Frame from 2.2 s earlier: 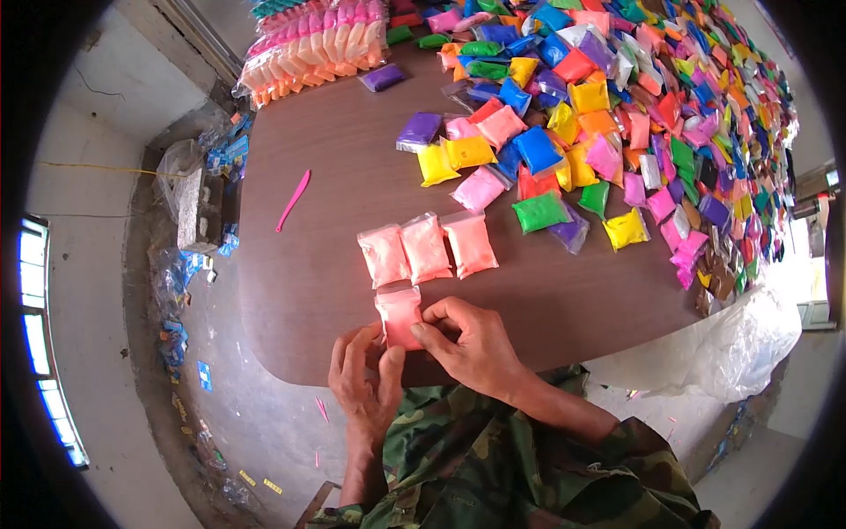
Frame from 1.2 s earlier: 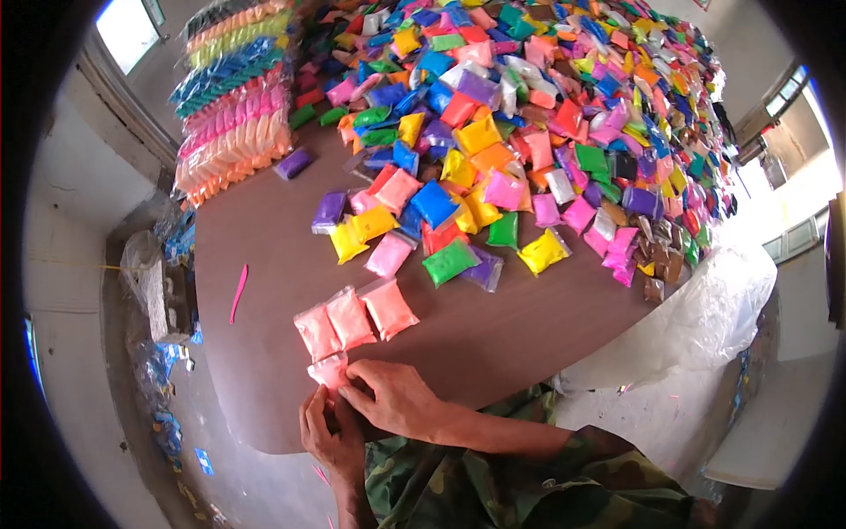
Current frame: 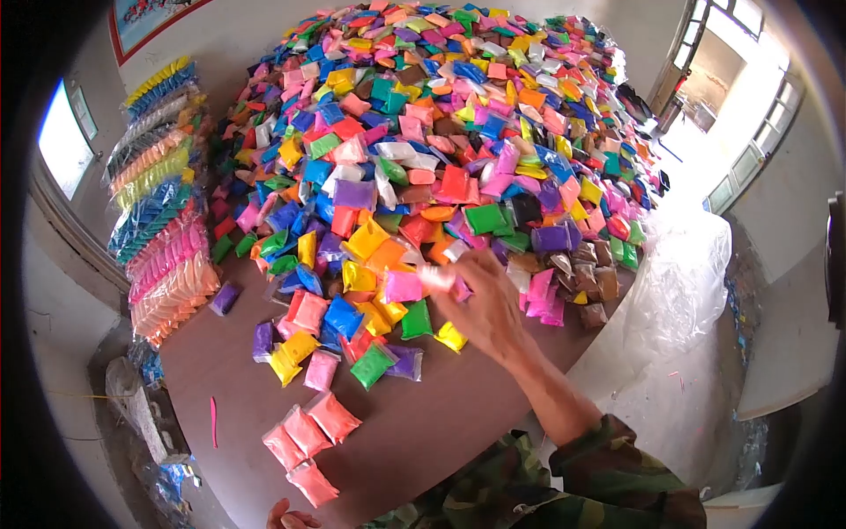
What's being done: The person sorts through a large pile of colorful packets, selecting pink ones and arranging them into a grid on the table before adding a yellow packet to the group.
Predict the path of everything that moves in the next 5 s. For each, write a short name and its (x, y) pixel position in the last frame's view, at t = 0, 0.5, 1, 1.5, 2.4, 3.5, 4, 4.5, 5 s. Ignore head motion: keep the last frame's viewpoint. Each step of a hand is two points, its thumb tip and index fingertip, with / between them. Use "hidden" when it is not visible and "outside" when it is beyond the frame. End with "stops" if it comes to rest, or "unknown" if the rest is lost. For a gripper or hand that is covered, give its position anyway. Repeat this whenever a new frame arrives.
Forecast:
salmon pink clay packet: (439, 279) (402, 460) (406, 470) (449, 482) (434, 483) (413, 511) (402, 522) (407, 511) (366, 475)
left hand: (285, 514)/(290, 503) (392, 465)/(389, 461) (408, 477)/(405, 473) (467, 507)/(460, 502) (420, 528)/(419, 512) outside/(413, 516) outside/(393, 527) outside/(403, 525) outside
right hand: (438, 287)/(445, 270) (413, 477)/(395, 453) (416, 466)/(407, 461) (466, 471)/(449, 471) (442, 474)/(428, 476) (414, 505)/(403, 509) (408, 524)/(403, 520) (404, 508)/(400, 503) (361, 476)/(362, 467)

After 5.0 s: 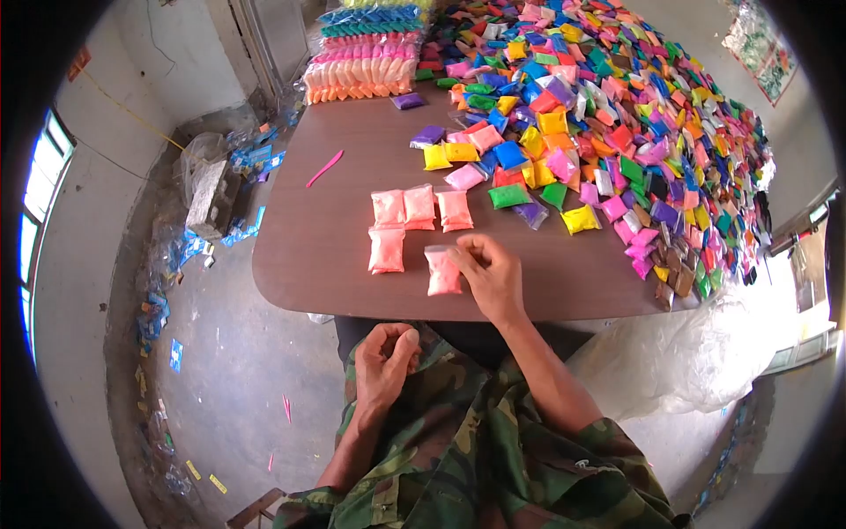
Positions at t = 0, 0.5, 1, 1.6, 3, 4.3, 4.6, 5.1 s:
salmon pink clay packet: (443, 270) (432, 256) (423, 251) stops
salmon pink clay packet: (691, 184) (691, 184) (691, 184) (691, 184) (464, 299) (440, 319) (451, 326) (456, 322)
left hand: (411, 332)/(413, 334) (407, 332)/(408, 336) (409, 333)/(411, 340) (423, 337)/(417, 338) (477, 305)/(468, 287) (420, 329)/(423, 330) (428, 334)/(432, 337) (431, 333)/(439, 327)
right hand: (455, 251)/(457, 249) (438, 274)/(448, 251) (432, 272)/(437, 258) (685, 251)/(686, 248) (497, 298)/(483, 289) (438, 321)/(430, 320) (452, 323)/(444, 333) (468, 310)/(455, 331)

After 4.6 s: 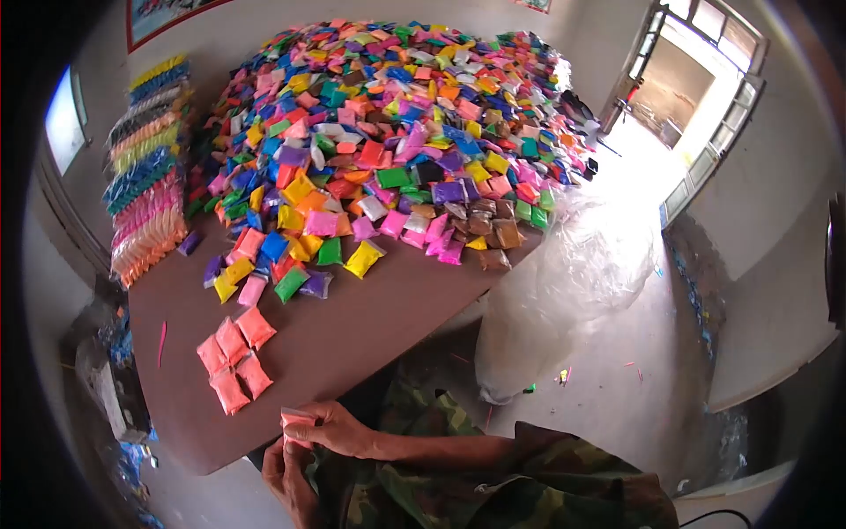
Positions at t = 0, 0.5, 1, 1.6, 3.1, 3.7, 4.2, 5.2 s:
salmon pink clay packet: (297, 426) (296, 422) (299, 422) (299, 444) (292, 434) (287, 400) (251, 374) (249, 371)
left hand: (287, 442)/(295, 440) (285, 441)/(291, 431) (309, 440)/(317, 454) (278, 442)/(294, 446) (291, 451)/(296, 450) (284, 452)/(297, 460) (286, 453)/(287, 454) (278, 401)/(260, 378)
right hand: (290, 426)/(293, 436) (293, 410)/(300, 429) (296, 412)/(287, 413) (291, 423)/(282, 426) (295, 422)/(292, 424) (280, 390)/(281, 387) (240, 364)/(252, 359) (272, 360)/(274, 356)

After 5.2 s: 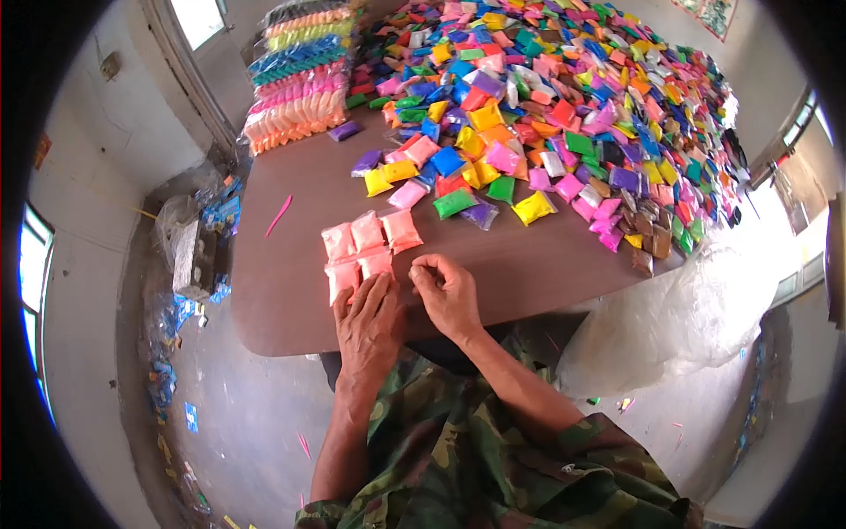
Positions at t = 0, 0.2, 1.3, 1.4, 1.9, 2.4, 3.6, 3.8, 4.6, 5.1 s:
salmon pink clay packet: (666, 194) (666, 194) (666, 194) (666, 194) (658, 189) (661, 179) (426, 335) (418, 343) (422, 356) (428, 346)
left hand: (400, 312)/(394, 283) (404, 310)/(396, 283) (392, 318)/(387, 294) (407, 330)/(409, 307) (466, 337)/(470, 319) (475, 340)/(474, 323) (426, 334)/(421, 324) (401, 338)/(405, 337) (398, 346)/(405, 352) (397, 348)/(409, 354)
right hand: (415, 270)/(416, 267) (418, 269)/(420, 265) (650, 217)/(649, 214) (674, 208)/(676, 205) (652, 194)/(658, 185) (665, 180)/(668, 182) (426, 350)/(424, 326) (415, 352)/(413, 338) (415, 361)/(409, 357) (431, 343)/(426, 356)

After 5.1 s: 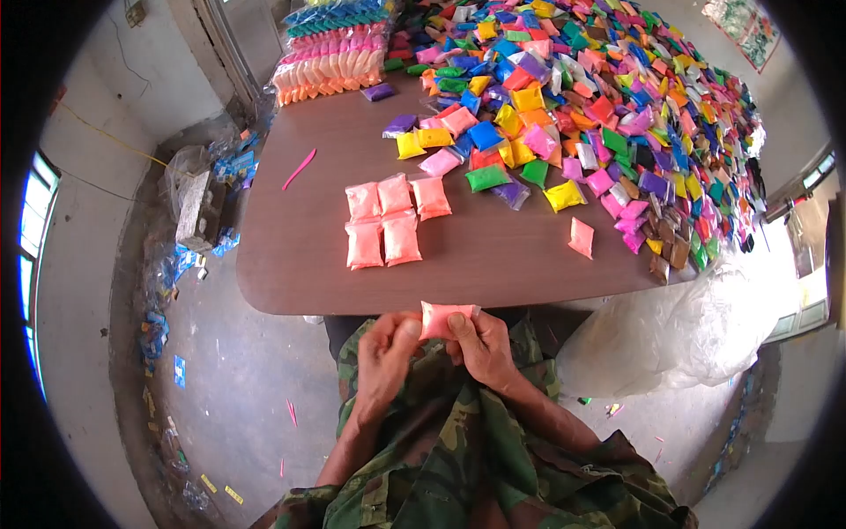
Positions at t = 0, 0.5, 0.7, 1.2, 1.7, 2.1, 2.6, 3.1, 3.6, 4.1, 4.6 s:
salmon pink clay packet: (447, 320) (405, 318) (420, 326) (434, 332) (437, 339) (437, 340) (438, 340) (435, 341) (438, 339) (433, 329) (441, 329)
left hand: (417, 318)/(427, 326) (385, 320)/(408, 334) (394, 324)/(416, 347) (428, 340)/(428, 330) (422, 336)/(427, 332) (420, 330)/(426, 329) (429, 337)/(429, 331) (422, 335)/(423, 327) (421, 333)/(426, 320) (430, 339)/(424, 333) (436, 344)/(429, 332)
right hand: (454, 317)/(445, 330) (479, 298)/(458, 288) (451, 330)/(439, 301) (441, 345)/(436, 327) (442, 335)/(438, 326) (440, 334)/(439, 326) (444, 330)/(441, 323) (442, 332)/(439, 321) (443, 326)/(442, 317) (443, 330)/(442, 312) (449, 324)/(448, 310)

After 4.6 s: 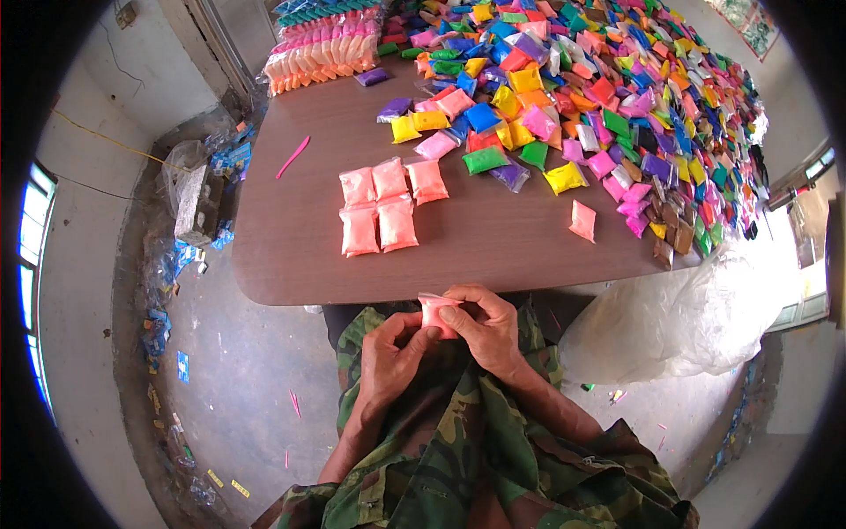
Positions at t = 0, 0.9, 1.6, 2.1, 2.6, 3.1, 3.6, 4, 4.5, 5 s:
salmon pink clay packet: (439, 316) (435, 322) (436, 319) (444, 235) (438, 226) stops
salmon pink clay packet: (582, 221) (582, 221) (582, 221) (582, 221) (582, 221) (582, 221) (595, 227) (590, 217) (467, 320) (462, 305)
left hand: (434, 332)/(427, 319) (421, 321)/(417, 315) (429, 326)/(425, 320) (409, 319)/(409, 316) (407, 320)/(408, 322) (412, 322)/(411, 323) (409, 317)/(411, 321) (427, 303)/(421, 292) (445, 320)/(439, 302) (426, 306)/(426, 292)
right hand: (447, 311)/(446, 296) (440, 316)/(439, 302) (450, 305)/(445, 298) (454, 218)/(454, 209) (442, 228)/(457, 209) (439, 244)/(447, 226) (570, 227)/(580, 212) (584, 222)/(577, 213) (467, 326)/(462, 302) (448, 315)/(433, 289)

